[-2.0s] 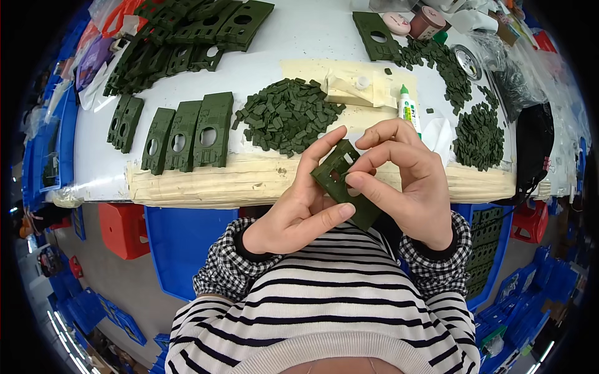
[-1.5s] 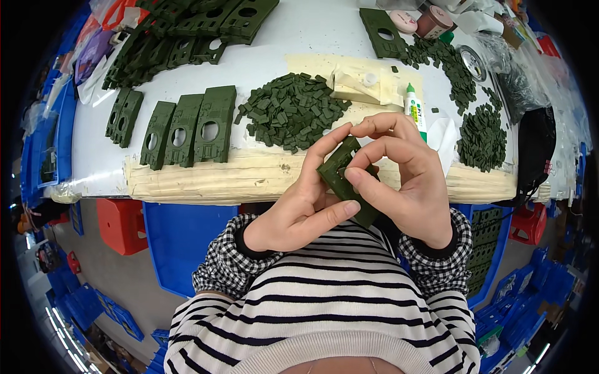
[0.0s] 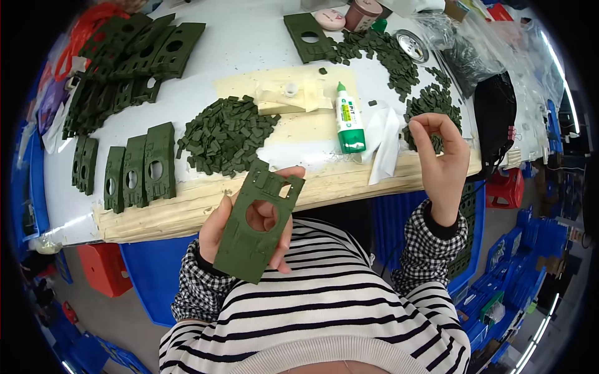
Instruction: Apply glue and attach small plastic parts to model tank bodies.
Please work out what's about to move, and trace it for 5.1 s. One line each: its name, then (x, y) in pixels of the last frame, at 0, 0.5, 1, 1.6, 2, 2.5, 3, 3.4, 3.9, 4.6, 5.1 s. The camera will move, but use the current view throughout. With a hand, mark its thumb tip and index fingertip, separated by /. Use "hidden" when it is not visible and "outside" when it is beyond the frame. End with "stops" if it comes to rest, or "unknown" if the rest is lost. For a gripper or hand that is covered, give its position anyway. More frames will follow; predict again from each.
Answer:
green model tank hull: (257, 223) (269, 208) (276, 193) (280, 220) (267, 171) (237, 177) (242, 179) (245, 180) (244, 178) (238, 175) (238, 175)
small green plastic hatch: (261, 179) (266, 164) hidden hidden hidden hidden hidden hidden hidden hidden hidden
small green plastic hatch: hidden hidden hidden hidden hidden (335, 159) (326, 161) (325, 178) (295, 200) (284, 196) (282, 194)
left hand: (213, 179)/(292, 171) (216, 181)/(263, 141) (185, 169)/(274, 159) (171, 209)/(292, 210) (267, 225)/(260, 132) (250, 205)/(244, 136) (260, 209)/(249, 140) (263, 211)/(254, 141) (264, 206)/(250, 140) (259, 202)/(247, 139) (258, 202)/(246, 142)
right hand: (415, 126)/(417, 123) (410, 116)/(414, 116) (404, 136)/(399, 125) (334, 241)/(313, 166) (311, 199)/(321, 146) (344, 164)/(331, 150) (346, 160)/(335, 154) (335, 187)/(323, 169) (307, 205)/(307, 195) (294, 197)/(298, 189) (294, 195)/(300, 186)

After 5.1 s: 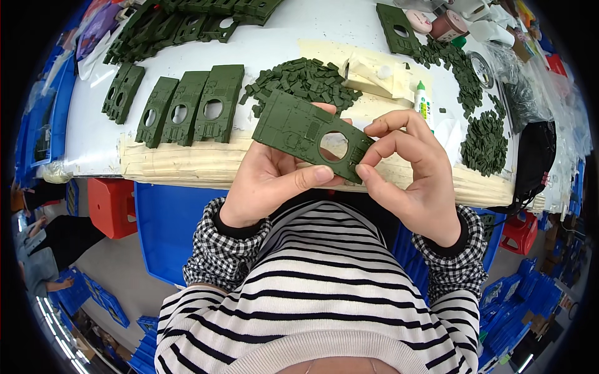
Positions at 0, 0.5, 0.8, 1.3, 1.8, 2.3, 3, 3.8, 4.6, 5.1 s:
green model tank hull: (313, 136) (312, 138) (313, 138) (313, 137) (311, 139) (310, 142) (308, 139) (321, 165) (224, 138) (138, 98)
right hand: (366, 173)/(374, 165) (368, 175)/(375, 169) (367, 175)/(374, 169) (367, 175)/(376, 168) (381, 169)/(386, 146) (354, 188)/(372, 164) (357, 177)/(368, 165) (426, 160)/(386, 103) (314, 107)/(303, 76) (330, 154)/(319, 149)

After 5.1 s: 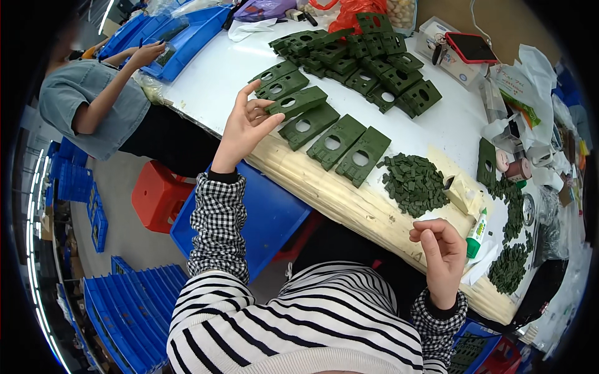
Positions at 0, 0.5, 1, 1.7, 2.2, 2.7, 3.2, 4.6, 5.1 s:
green model tank hull: (282, 87) (282, 87) (273, 87) (415, 242) (406, 230) (405, 229) (405, 221) (402, 236) (402, 235)
small round green plastic hatch: hidden hidden hidden hidden hidden (499, 225) (503, 226) (433, 234) (430, 231)
left hand: (281, 118)/(261, 84) (280, 120)/(269, 88) (264, 100)/(261, 89) (402, 273)/(425, 199) (404, 258)/(415, 201) (406, 256)/(416, 201) (411, 247)/(414, 190) (406, 264)/(425, 217) (406, 261)/(424, 217)
right hand: (423, 232)/(416, 225) (417, 241)/(410, 234) (420, 251)/(414, 244) (450, 253)/(437, 251) (508, 236)/(510, 230) (502, 227)/(505, 225) (505, 231)/(504, 226) (433, 241)/(434, 236) (431, 238)/(432, 235)

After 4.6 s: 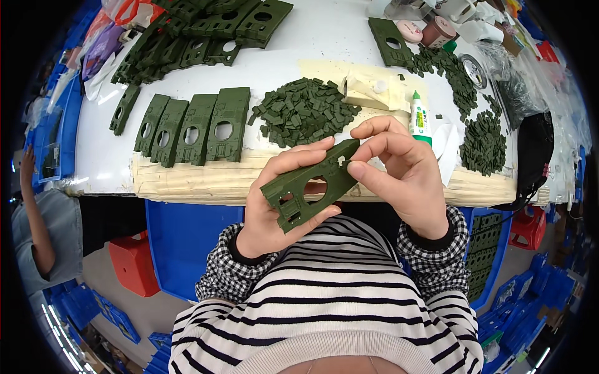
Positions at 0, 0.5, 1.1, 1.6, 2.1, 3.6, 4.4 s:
green model tank hull: (312, 186) (311, 185) (310, 186) (311, 186) (313, 188) (297, 193) (302, 195)
small round green plastic hatch: (349, 163) (344, 161) (338, 163) (338, 165) (339, 171) (325, 182) (329, 185)
left hand: (336, 214)/(323, 151) (336, 211)/(323, 151) (335, 214)/(321, 157) (330, 216)/(318, 154) (327, 219)/(320, 158) (305, 221)/(299, 159) (309, 223)/(304, 162)
right hand: (354, 172)/(354, 163) (349, 169)/(350, 163) (347, 168)/(350, 163) (352, 169)/(360, 165) (349, 168)/(362, 157) (348, 131)/(353, 130) (348, 131)/(353, 129)

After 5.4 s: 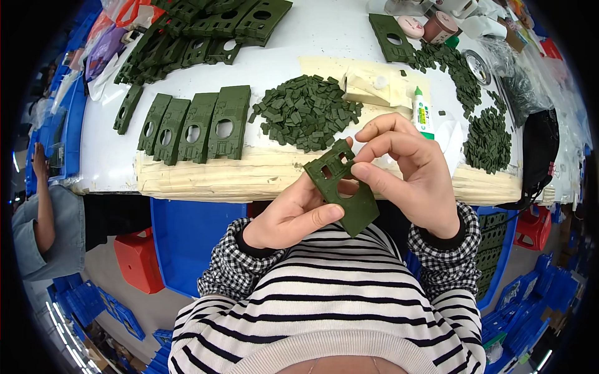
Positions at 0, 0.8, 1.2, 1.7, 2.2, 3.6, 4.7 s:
green model tank hull: (343, 188) (341, 182) (342, 182) (346, 190) (345, 192) (359, 202) (329, 161)
small green plastic hatch: (352, 165) (332, 171) (332, 171) (332, 175) (332, 162) hidden hidden
small green plastic hatch: hidden hidden hidden hidden hidden (415, 191) (399, 163)
right hand: (360, 170)/(362, 165) (342, 177)/(347, 172) (343, 180)/(352, 175) (348, 176)/(360, 163) (429, 147)/(435, 138) (422, 195)/(436, 193) (402, 171)/(401, 152)

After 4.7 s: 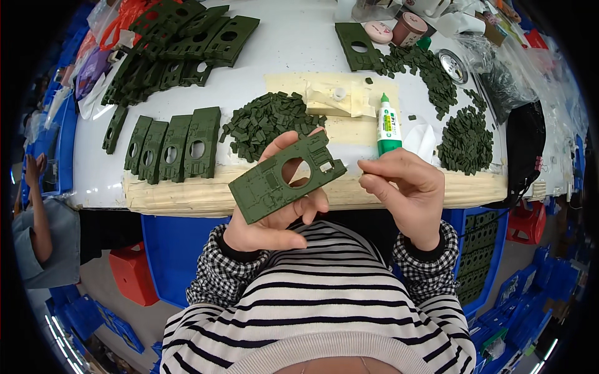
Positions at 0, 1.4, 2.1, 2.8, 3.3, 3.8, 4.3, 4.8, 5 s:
green model tank hull: (287, 177) (295, 174) (295, 173) (296, 176) (301, 166) (299, 167) (304, 169) (293, 128) (264, 134)
small green plastic hatch: (361, 173) (337, 197) (335, 195) (335, 200) (341, 187) (345, 180) (346, 190) hidden hidden
left hand: (302, 240)/(295, 127) (305, 189)/(308, 144) (303, 190)/(308, 144) (305, 194)/(313, 148) (311, 181)/(313, 133) (311, 182)/(304, 129) (307, 183)/(315, 132) (265, 175)/(257, 129) (263, 183)/(240, 131)
right hand: (366, 181)/(362, 162) (346, 202)/(350, 195) (345, 200)/(351, 192) (346, 203)/(355, 194) (348, 209)/(344, 189) (349, 198)/(350, 177) (347, 213)/(364, 147) (311, 179)/(339, 145) (286, 195)/(295, 163)

